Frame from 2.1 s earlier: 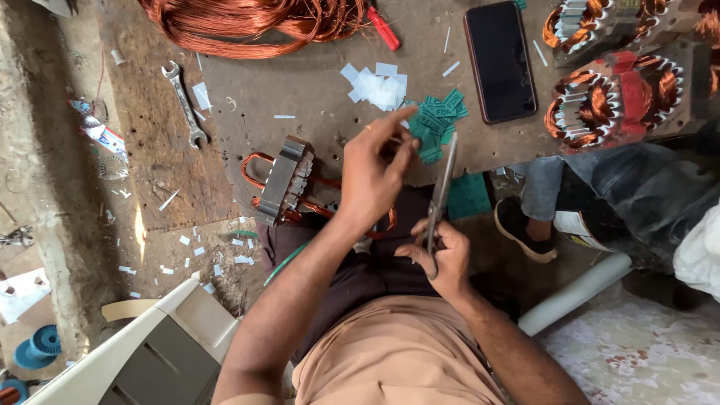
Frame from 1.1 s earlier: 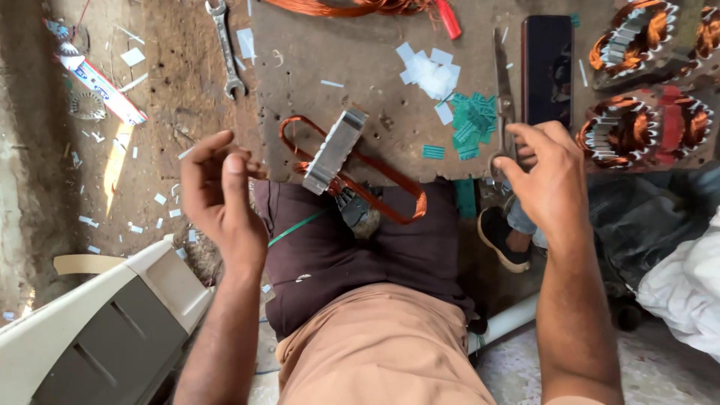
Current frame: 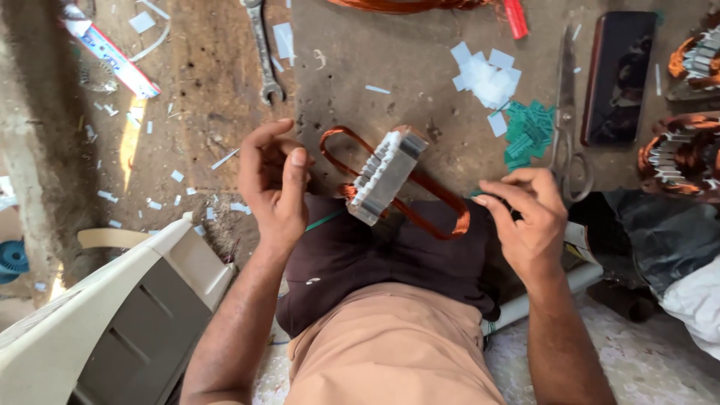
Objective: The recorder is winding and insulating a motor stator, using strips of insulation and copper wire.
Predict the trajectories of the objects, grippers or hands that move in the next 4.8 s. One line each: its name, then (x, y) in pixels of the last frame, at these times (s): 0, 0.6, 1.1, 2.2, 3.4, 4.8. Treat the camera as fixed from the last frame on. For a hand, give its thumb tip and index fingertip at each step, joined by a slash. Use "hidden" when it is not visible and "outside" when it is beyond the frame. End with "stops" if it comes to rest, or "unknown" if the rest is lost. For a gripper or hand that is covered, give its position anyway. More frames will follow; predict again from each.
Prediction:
steel stator core: (387, 175) (387, 175) (387, 175) (370, 161) (372, 173) (376, 162)
copper wire coil loop: (403, 189) (403, 189) (403, 189) (380, 181) (387, 188) (391, 173)
green insulation paper piece: (478, 192) (407, 247) (416, 189) hidden hidden hidden
green insulation paper piece: hidden hidden hidden hidden (514, 204) (385, 180)
left hand: (298, 150)/(284, 124) (394, 255)/(394, 239) (296, 207)/(301, 214) (345, 135)/(349, 122) (273, 243)/(267, 242) (328, 173)/(348, 157)
right hand: (480, 196)/(490, 178) (409, 253)/(414, 234) (415, 206)/(421, 190) (390, 167)/(394, 155) (482, 197)/(501, 182) (384, 185)/(389, 174)

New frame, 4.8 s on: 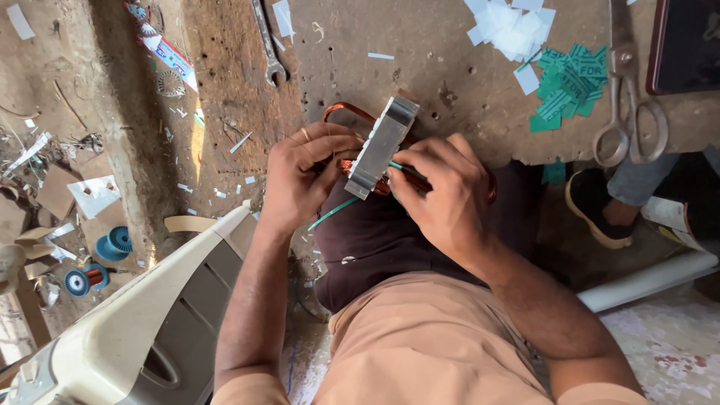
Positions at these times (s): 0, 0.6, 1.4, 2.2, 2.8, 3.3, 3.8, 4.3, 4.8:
steel stator core: (381, 147) (376, 146) (372, 150) (381, 137) (387, 126) (387, 126) (385, 135) (384, 143) (382, 150)
copper wire coil loop: (405, 158) (402, 154) (435, 174) (470, 189) (457, 187) (441, 191) (442, 165) (488, 135) (432, 153)
left hand: (337, 161)/(354, 143) (334, 162)/(351, 141) (353, 131)/(357, 116) (555, 195)/(597, 163) (594, 177)/(571, 163) (590, 175)/(559, 151) (554, 66)/(546, 54) (581, 44)/(540, 38) (361, 140)/(374, 134)
right hand: (394, 172)/(400, 159) (398, 181)/(388, 159) (517, 198)/(512, 196) (542, 226)/(550, 216) (484, 210)/(466, 188) (492, 220)/(481, 208) (474, 138)/(469, 134) (457, 159)/(459, 129) (405, 184)/(403, 167)

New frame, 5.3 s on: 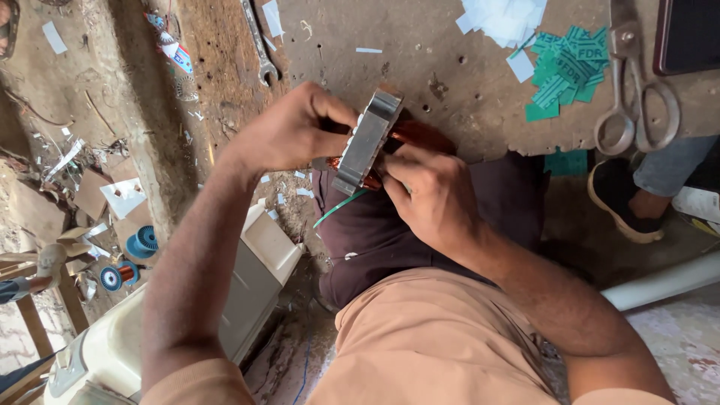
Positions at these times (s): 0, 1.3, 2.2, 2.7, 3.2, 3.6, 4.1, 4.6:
copper wire coil loop: (411, 137) (390, 135) (364, 125) (361, 126) (360, 125) (366, 129) (396, 154) (391, 158)
left hand: (358, 152)/(373, 142) (344, 141)/(344, 139) (346, 133)/(349, 109) (346, 133)/(349, 114) (344, 132)/(350, 120) (338, 135)/(331, 110) (334, 129)/(350, 122) (346, 134)/(359, 123)
right hand: (387, 175)/(382, 164) (381, 176)/(382, 163) (388, 168)/(383, 163) (384, 173)/(377, 162) (387, 186)/(382, 152) (425, 152)/(437, 102) (448, 182)/(457, 170) (406, 142)/(398, 133)

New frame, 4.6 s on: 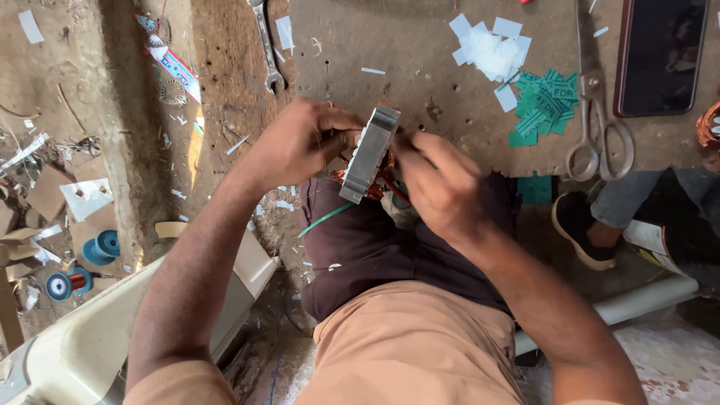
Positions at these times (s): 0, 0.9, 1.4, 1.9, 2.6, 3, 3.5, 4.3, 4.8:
steel stator core: (370, 154) (368, 150) (369, 152) (369, 153) (365, 152) (361, 150) (367, 154) (359, 153) (352, 154)
copper wire coil loop: (394, 166) (394, 171) (395, 176) (394, 174) (393, 169) (402, 173) (403, 177) stops
left hand: (352, 141)/(364, 132) (358, 141)/(366, 124) (353, 138)/(359, 127) (349, 137)/(358, 125) (355, 126)/(361, 110) (352, 122)/(381, 94) (351, 141)/(355, 130) (351, 126)/(360, 112) (379, 151)/(387, 106)
right hand: (409, 152)/(403, 143) (406, 155)/(397, 137) (408, 150)/(399, 135) (402, 147)/(406, 139) (404, 151)/(399, 138) (429, 164)/(427, 155) (420, 177)/(420, 168) (447, 212)/(438, 199) (448, 208)/(437, 196)

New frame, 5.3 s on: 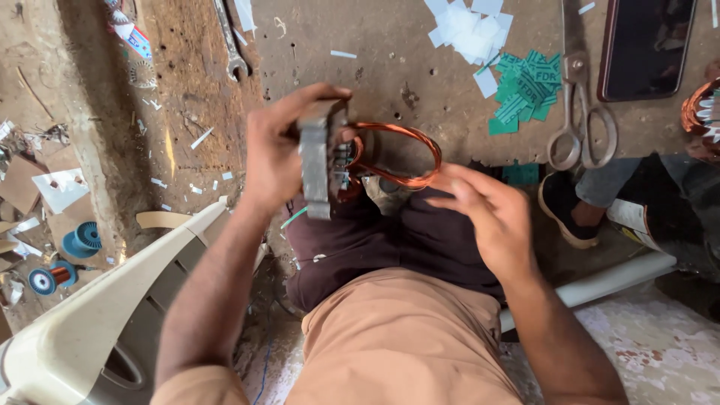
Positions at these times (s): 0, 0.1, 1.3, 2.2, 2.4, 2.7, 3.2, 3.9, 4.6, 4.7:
steel stator core: (322, 159) (313, 163) (350, 144) (350, 139) (348, 136) (350, 132) (348, 132) (343, 133) (338, 138) (338, 139)
copper wire coil loop: (396, 155) (389, 149) (367, 145) (370, 126) (368, 120) (367, 118) (349, 111) (340, 109) (331, 115) (330, 117)
left hand: (356, 141)/(346, 99) (347, 138)/(329, 97) (366, 128)/(383, 95) (340, 137)/(346, 135) (348, 149)/(356, 143) (337, 145)/(348, 139) (333, 141)/(342, 135) (324, 146)/(336, 137) (321, 149)/(324, 145) (320, 150)/(320, 146)
right hand: (464, 188)/(446, 168) (464, 197)/(447, 176) (373, 176)/(373, 162) (373, 166)/(363, 150) (373, 167)/(357, 147) (375, 158)/(371, 143) (368, 160)/(365, 147) (362, 158)/(361, 147) (360, 159)/(363, 148) (358, 159)/(362, 142)

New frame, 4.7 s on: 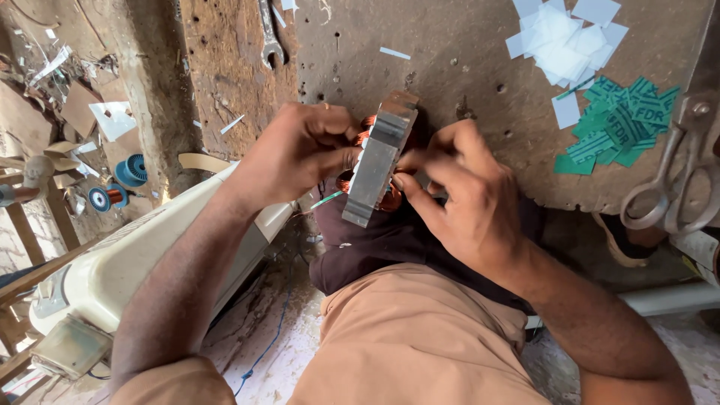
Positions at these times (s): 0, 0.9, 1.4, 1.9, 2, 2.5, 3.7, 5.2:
copper wire coil loop: (374, 135) (362, 138) (383, 140) (383, 158) (385, 156) (384, 152) (395, 147) (388, 141)
white insulation paper piece: (566, 110) (566, 110) (566, 110) (549, 94) (500, 122) (417, 247) (397, 179) hidden
left hand: (358, 157)/(358, 153) (362, 152)/(375, 100) (365, 155)/(401, 115) (361, 159)/(406, 103) (361, 156)/(395, 95) (402, 275)/(401, 251) (371, 143)/(370, 124) (382, 151)/(393, 123)
right hand: (400, 181)/(406, 162) (396, 179)/(401, 165) (412, 192)/(400, 181) (498, 156)/(530, 128) (467, 185)/(501, 146) (433, 262)/(435, 247) (406, 197)/(409, 181) (409, 188)/(405, 180)

